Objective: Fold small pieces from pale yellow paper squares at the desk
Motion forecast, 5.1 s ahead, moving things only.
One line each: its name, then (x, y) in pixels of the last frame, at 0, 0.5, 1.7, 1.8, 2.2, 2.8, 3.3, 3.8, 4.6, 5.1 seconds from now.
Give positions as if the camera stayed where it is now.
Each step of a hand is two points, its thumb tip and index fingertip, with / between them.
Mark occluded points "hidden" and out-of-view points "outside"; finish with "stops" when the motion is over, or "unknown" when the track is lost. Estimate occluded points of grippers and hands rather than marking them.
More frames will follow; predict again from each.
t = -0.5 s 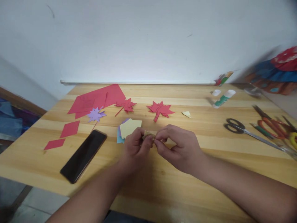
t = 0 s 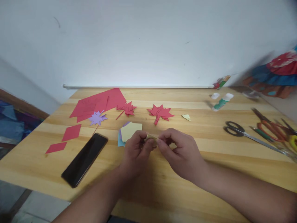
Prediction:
small folded pale yellow paper: (152, 138) (149, 138) (148, 142) (148, 143) (148, 141) (149, 141) (147, 141) (149, 140) (154, 138) (158, 135)
left hand: (153, 139)/(150, 139) (148, 137)/(147, 136) (145, 142)/(139, 136) (146, 142)/(139, 137) (150, 145)/(139, 138) (148, 140)/(140, 135) (147, 139)/(137, 134) (150, 142)/(139, 135) (160, 141)/(154, 142) (155, 138)/(157, 144)
right hand: (159, 140)/(159, 145) (156, 141)/(156, 145) (151, 148)/(155, 146) (150, 147)/(154, 145) (152, 146)/(157, 148) (154, 143)/(158, 147) (156, 151)/(152, 150) (152, 144)/(157, 149) (156, 137)/(155, 139) (158, 134)/(159, 138)

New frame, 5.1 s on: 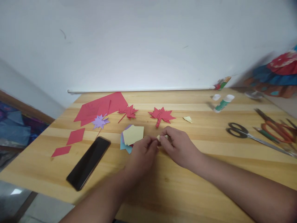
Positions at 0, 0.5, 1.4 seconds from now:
left hand: (158, 140)/(159, 147) (160, 147)/(159, 157) (139, 139)/(133, 127)
right hand: (160, 136)/(161, 141) (159, 138)/(164, 145) (160, 137)/(172, 144)

